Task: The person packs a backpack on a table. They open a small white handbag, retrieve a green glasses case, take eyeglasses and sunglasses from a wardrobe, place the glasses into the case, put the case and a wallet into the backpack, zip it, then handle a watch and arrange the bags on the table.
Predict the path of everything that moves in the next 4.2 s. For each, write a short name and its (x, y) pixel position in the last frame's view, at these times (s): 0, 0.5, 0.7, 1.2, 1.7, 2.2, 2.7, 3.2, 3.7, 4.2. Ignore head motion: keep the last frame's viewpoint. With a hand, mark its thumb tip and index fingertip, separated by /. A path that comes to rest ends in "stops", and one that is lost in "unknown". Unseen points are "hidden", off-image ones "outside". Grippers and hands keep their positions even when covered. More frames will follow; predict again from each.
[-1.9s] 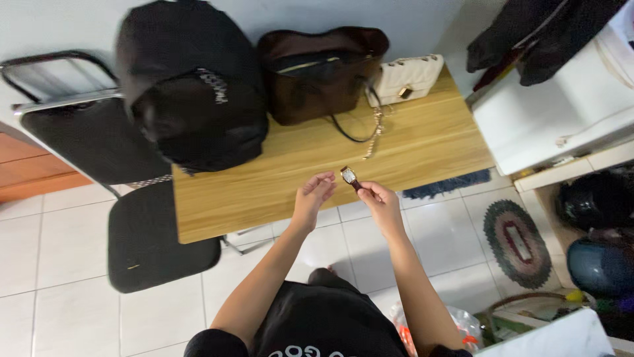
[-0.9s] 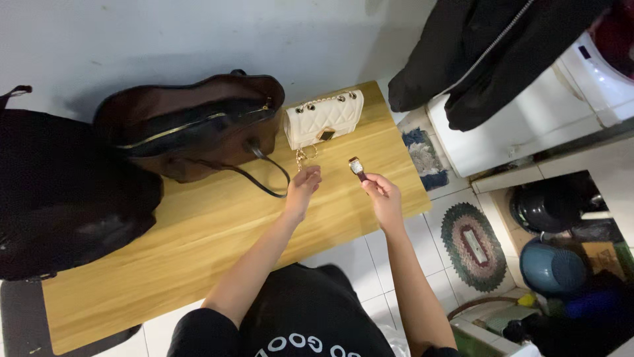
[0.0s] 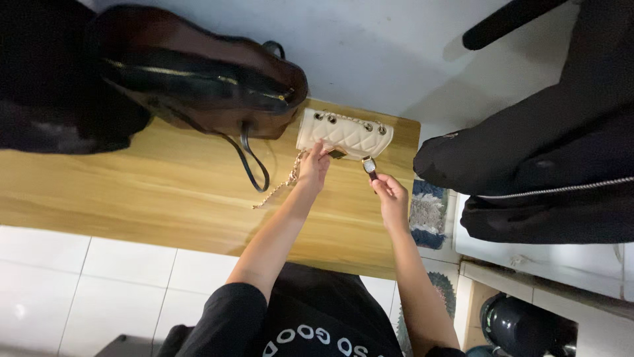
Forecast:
wristwatch with brown strap: (369, 167) (379, 170) (380, 172) (378, 174) (349, 169) (358, 132) (368, 101) (362, 122) (345, 136) hidden
small white quilted handbag: (345, 135) (345, 130) (346, 128) (349, 129) (357, 132) (364, 113) (363, 119) stops
left hand: (319, 142)/(321, 144) (319, 135)/(318, 146) (320, 133)/(318, 143) (319, 134)/(319, 130) (333, 126)/(335, 127) (338, 136)/(341, 103) (329, 142)/(327, 141) (328, 143)/(324, 144) (327, 147)/(323, 147) (333, 149)/(329, 142)
right hand: (374, 181)/(372, 176) (383, 185)/(381, 180) (384, 186)/(383, 181) (382, 187)/(381, 185) (360, 174)/(359, 170) (371, 139)/(372, 133) (383, 106)/(386, 106) (379, 127)/(379, 122) (360, 143)/(356, 138) (392, 137)/(400, 128)

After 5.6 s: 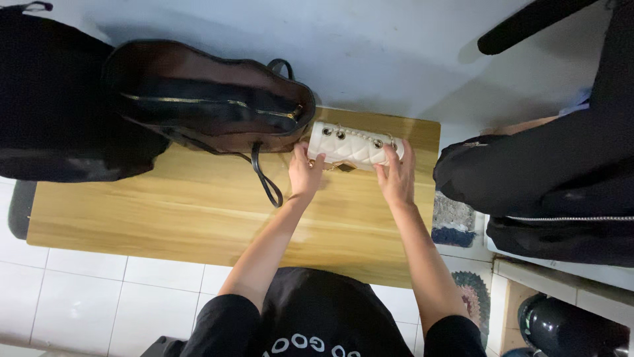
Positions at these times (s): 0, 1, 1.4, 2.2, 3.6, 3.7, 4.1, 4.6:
small white quilted handbag: (356, 147) (357, 144) (359, 133) (358, 133) (330, 120) stops
left hand: (323, 155)/(308, 146) (324, 154)/(310, 137) (327, 147)/(312, 125) (328, 149)/(319, 130) outside outside outside outside
right hand: (374, 164)/(386, 145) (376, 158)/(389, 145) (379, 147)/(393, 132) (376, 154)/(400, 135) outside/(115, 294) outside/(75, 321) outside outside

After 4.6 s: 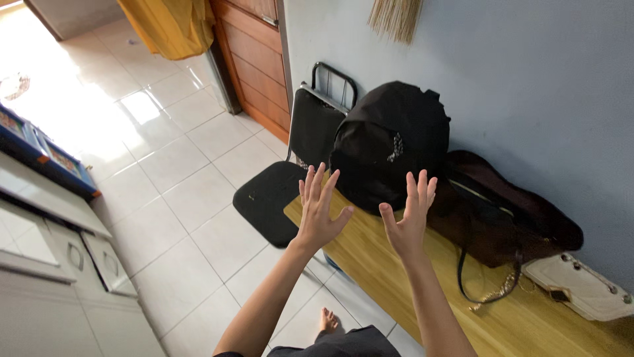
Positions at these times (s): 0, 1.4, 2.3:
left hand: (352, 208)/(337, 173) (358, 184)/(370, 151) (364, 245)/(382, 217)
right hand: (381, 208)/(409, 175) (374, 176)/(406, 164) (386, 262)/(423, 258)

